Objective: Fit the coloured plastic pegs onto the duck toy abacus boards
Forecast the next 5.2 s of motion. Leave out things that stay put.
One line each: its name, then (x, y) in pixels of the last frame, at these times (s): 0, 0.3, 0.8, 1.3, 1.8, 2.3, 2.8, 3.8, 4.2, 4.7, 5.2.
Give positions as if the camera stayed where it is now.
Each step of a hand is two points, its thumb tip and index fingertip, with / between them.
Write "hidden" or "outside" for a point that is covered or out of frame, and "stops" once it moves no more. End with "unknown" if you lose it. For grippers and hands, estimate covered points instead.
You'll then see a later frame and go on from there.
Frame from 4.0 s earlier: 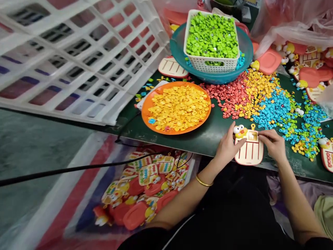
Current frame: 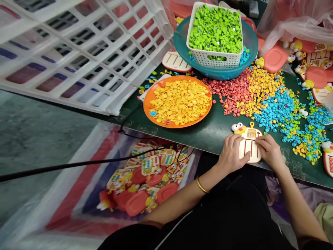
duck abacus board: (249, 145) (249, 147) (249, 145) (248, 145) (248, 145) (249, 145) (247, 144) (247, 145) (246, 144) (241, 142) (240, 142)
left hand: (249, 153)/(244, 139) (249, 154)/(246, 143) (244, 151)/(245, 138) (245, 151)/(252, 139) (243, 146)/(240, 141) (243, 149)/(251, 141) (246, 149)/(250, 139) (244, 148)/(248, 142) (242, 146)/(242, 137) (239, 144)/(238, 143) (241, 146)/(250, 140)
right hand: (258, 144)/(252, 142) (244, 122)/(239, 121) (258, 127)/(255, 126) (254, 120)/(250, 120) (258, 143)/(251, 141) (247, 113)/(244, 115) (258, 133)/(256, 134) (247, 122)/(244, 125) (257, 131)/(256, 131) (249, 131)/(245, 130) (253, 132)/(248, 132)

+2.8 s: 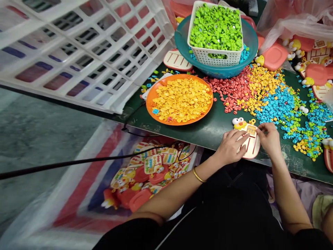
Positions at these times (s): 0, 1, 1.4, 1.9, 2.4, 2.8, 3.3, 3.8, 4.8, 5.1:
duck abacus board: (248, 141) (248, 142) (247, 141) (242, 139) (241, 139) (240, 138) (243, 137) stops
left hand: (246, 146)/(251, 136) (245, 145)/(248, 139) (243, 142)/(243, 134) (240, 141)/(239, 140) (242, 143)/(250, 137) (242, 142)/(241, 136) (242, 141)/(243, 134) (245, 142)/(246, 134) (245, 144)/(245, 137) (246, 143)/(244, 137)
right hand: (259, 130)/(257, 131) (247, 120)/(245, 122) (258, 128)/(256, 128) (250, 128)/(246, 128) (253, 129)/(248, 129) (248, 132)/(242, 131) (253, 123)/(250, 124) (243, 114)/(242, 116) (255, 128)/(252, 128) (251, 135)/(245, 134)

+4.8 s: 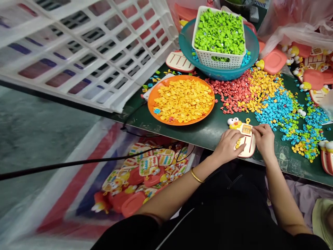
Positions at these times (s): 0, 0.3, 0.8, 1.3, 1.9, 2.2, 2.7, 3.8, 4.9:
duck abacus board: (243, 140) (243, 139) (244, 139) (241, 137) (245, 138) (246, 137) (249, 135) stops
left hand: (246, 145)/(245, 138) (246, 144)/(244, 138) (246, 144)/(252, 136) (245, 141)/(244, 134) (246, 143)/(255, 137) (246, 141)/(254, 138) (248, 139)/(257, 133) (253, 143)/(251, 139) (255, 144)/(255, 132)
right hand: (255, 129)/(252, 130) (251, 136)/(246, 135) (264, 126)/(263, 126) (254, 132)/(249, 132) (256, 126)/(253, 127) (256, 133)/(251, 132) (262, 128)/(260, 128) (255, 130)/(251, 129) (260, 133)/(255, 130)

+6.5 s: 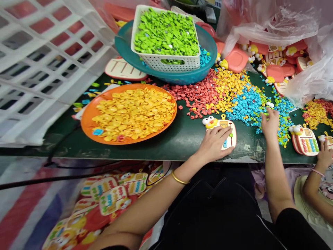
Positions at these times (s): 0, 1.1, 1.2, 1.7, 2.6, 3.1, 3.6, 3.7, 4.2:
duck abacus board: (223, 135) (225, 140) (225, 139) (225, 140) (225, 140) (225, 139) (223, 141) (224, 142) (226, 149)
left hand: (233, 148)/(234, 130) (236, 156)/(236, 139) (236, 156)/(236, 138) (236, 156)/(233, 127) (237, 157)/(235, 136) (236, 156)/(236, 134) (220, 130)/(212, 122) (221, 131)/(213, 122) (224, 139)/(214, 125)
right hand: (258, 116)/(258, 112) (261, 119)/(260, 120) (261, 118)/(260, 119) (233, 130)/(230, 130) (241, 125)/(239, 124) (256, 135)/(254, 135) (265, 137)/(265, 138) (264, 137)/(264, 139) (242, 141)/(239, 139)

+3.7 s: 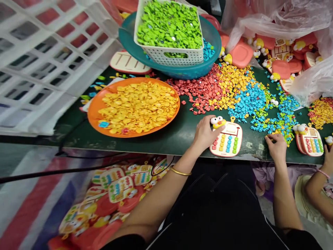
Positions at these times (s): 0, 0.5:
duck abacus board: (226, 138) (228, 146)
left hand: (223, 127)/(216, 118) (226, 135)/(217, 121)
right hand: (267, 136)/(267, 137) (244, 139)/(241, 137)

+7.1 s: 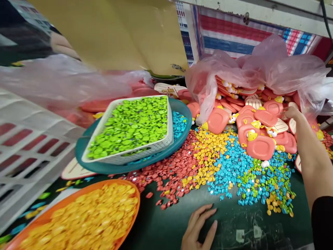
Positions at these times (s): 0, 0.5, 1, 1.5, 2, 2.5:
duck abacus board: hidden (267, 158) outside outside outside outside
left hand: (213, 224)/(215, 213) (223, 249)/(223, 218) outside/(173, 238) outside/(213, 245) outside/(212, 234) outside/(215, 233)

